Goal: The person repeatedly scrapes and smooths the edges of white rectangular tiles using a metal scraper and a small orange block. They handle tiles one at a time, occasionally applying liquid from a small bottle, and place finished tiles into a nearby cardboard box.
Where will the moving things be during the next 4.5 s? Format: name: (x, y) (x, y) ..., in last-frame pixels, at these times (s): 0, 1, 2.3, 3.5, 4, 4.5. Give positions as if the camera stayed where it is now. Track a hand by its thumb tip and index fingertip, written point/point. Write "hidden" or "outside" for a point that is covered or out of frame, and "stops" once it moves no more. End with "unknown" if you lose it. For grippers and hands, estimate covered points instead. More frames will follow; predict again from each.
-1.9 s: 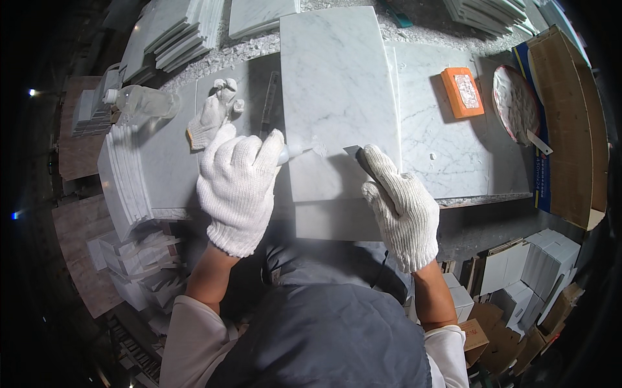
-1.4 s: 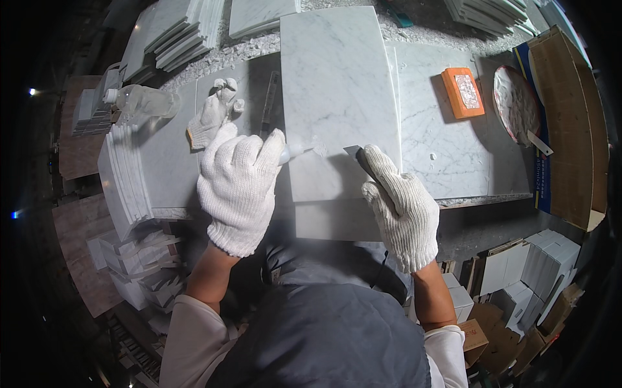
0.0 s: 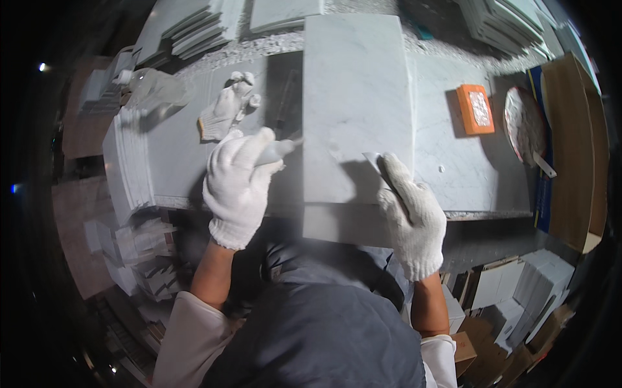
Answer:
small translucent squeeze bottle: (273, 151) (235, 152) (230, 152) stops
flat metal scraper blade: (378, 165) (443, 204) (445, 207) (427, 164) (365, 157) (356, 157)
left hand: (275, 166)/(267, 135) (243, 165)/(213, 150) (345, 177)/(332, 115) (298, 150)/(339, 116) (332, 198)/(308, 155) (334, 198)/(306, 158)
right hand: (385, 197)/(388, 157) (430, 211)/(419, 200) (425, 217)/(414, 212) (425, 194)/(439, 160) (376, 193)/(375, 147) (359, 193)/(361, 140)

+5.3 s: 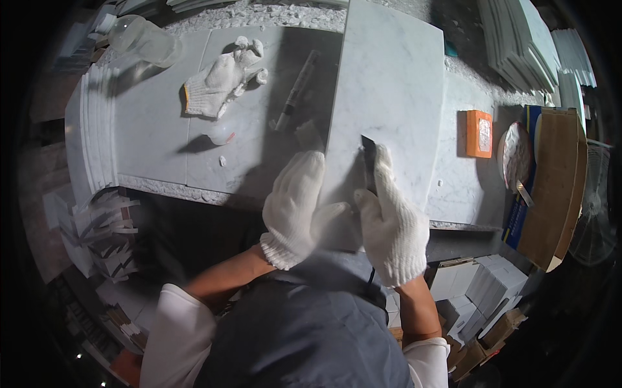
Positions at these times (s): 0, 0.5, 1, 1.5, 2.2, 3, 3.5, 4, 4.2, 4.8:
flat metal scraper blade: (369, 160) (347, 153) (420, 171) (419, 163) (373, 201) (355, 128) (354, 124) (355, 122) (352, 133) (349, 136)
left hand: (340, 200)/(318, 158) (341, 202)/(317, 155) (346, 212)/(325, 164) (344, 196)/(339, 160) (325, 212)/(322, 216) (334, 209)/(332, 175) stops
right hand: (366, 196)/(380, 149) (365, 198)/(365, 154) (415, 213)/(424, 176) (417, 207)/(421, 178) (402, 225)/(387, 211) (393, 156)/(384, 140) (386, 157)/(376, 135) (382, 159)/(375, 136) (377, 167)/(370, 148) (375, 174)/(369, 149)

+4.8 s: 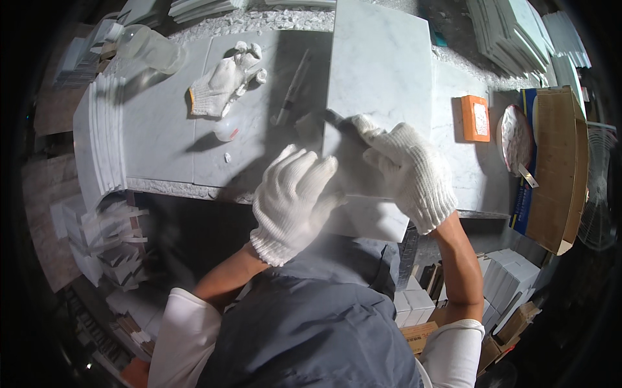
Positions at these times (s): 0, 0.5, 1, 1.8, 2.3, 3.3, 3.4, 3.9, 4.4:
flat metal scraper blade: (345, 125) (348, 115) (339, 123) (348, 116) (337, 122) (463, 160) (466, 161) (467, 188) (458, 158)
left hand: (338, 196)/(330, 159) (338, 196)/(330, 160) (338, 197)/(330, 161) (325, 194)/(317, 162) (303, 184)/(296, 157) (379, 111)/(394, 92) (390, 74)/(404, 59) (386, 106)/(400, 86) (342, 251)/(361, 247)
right hand: (373, 159)/(366, 136) (361, 154)/(348, 124) (369, 144)/(354, 127) (377, 140)/(357, 119) (377, 139)/(361, 124) (467, 189)/(453, 163) (467, 190)/(454, 164) (465, 217)/(460, 190) (443, 177)/(433, 160)

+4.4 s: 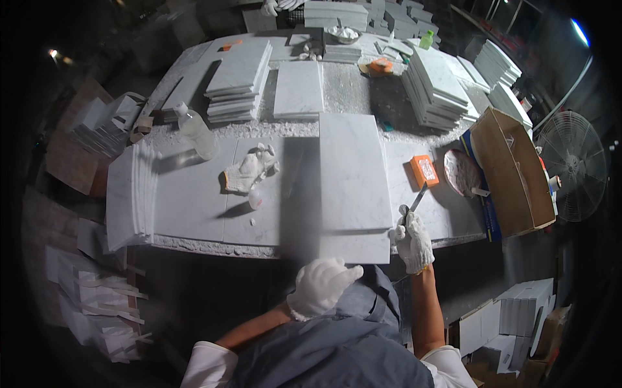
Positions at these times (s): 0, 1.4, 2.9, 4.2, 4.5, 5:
flat metal scraper blade: (417, 201) (412, 199) (381, 225) (389, 220) (413, 195) (394, 200)
left hand: (345, 280)/(359, 269) (352, 290)/(363, 280) (379, 223)/(371, 207) (379, 230)/(372, 214) (365, 194)/(361, 163) (350, 115)/(345, 101)
right hand: (409, 217)/(400, 210) (406, 211)/(397, 208) (381, 229)/(375, 226) (392, 235)/(385, 238) (406, 209)/(395, 217) (389, 207)/(383, 208)

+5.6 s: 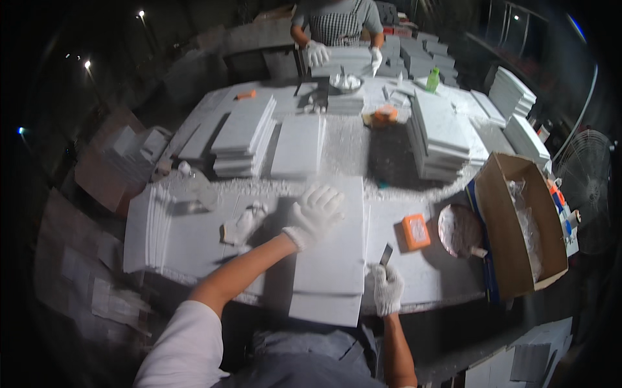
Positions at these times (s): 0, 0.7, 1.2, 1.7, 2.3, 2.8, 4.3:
flat metal scraper blade: (386, 257) (395, 254) (395, 255) (409, 264) (428, 286) (391, 278) (364, 288)
left hand: (339, 217)/(341, 196) (330, 333)/(337, 317) (336, 288)/(327, 252) (328, 303)/(320, 278) (358, 281)/(365, 256) (298, 288)/(288, 267) (305, 258)/(302, 262)
right hand: (378, 267)/(372, 266) (384, 261)/(378, 260) (384, 262)/(377, 261) (394, 272)/(384, 270) (413, 289)/(406, 284) (380, 287)/(370, 281) (355, 298)/(347, 298)

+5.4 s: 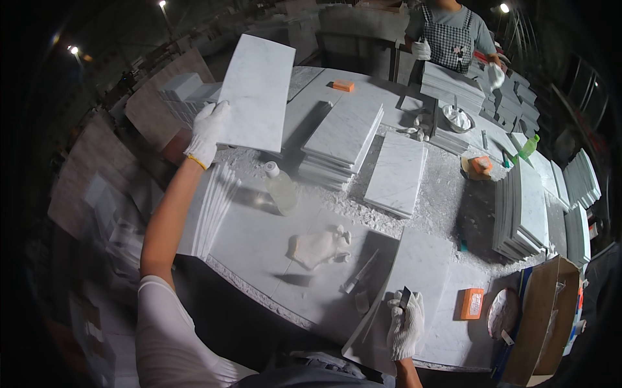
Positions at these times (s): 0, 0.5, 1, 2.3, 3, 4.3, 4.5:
flat metal scraper blade: (404, 299) (402, 302) (398, 308) (449, 330) (440, 373) (493, 349) (498, 336)
white rectangular marble tile: (256, 93) (316, 114) (341, 116) (351, 131) stops
left hand: (226, 104)/(229, 107) (288, 106)/(289, 111) (326, 107)/(322, 115) (384, 317)/(390, 307) (409, 336)/(432, 308) (382, 371)/(394, 360) (377, 358)/(387, 348)
right hand: (399, 303)/(397, 300) (400, 306)/(396, 303) (397, 311)/(397, 300) (434, 332)/(428, 324) (429, 372)/(419, 367) (483, 353)/(487, 346) (488, 344)/(498, 335)

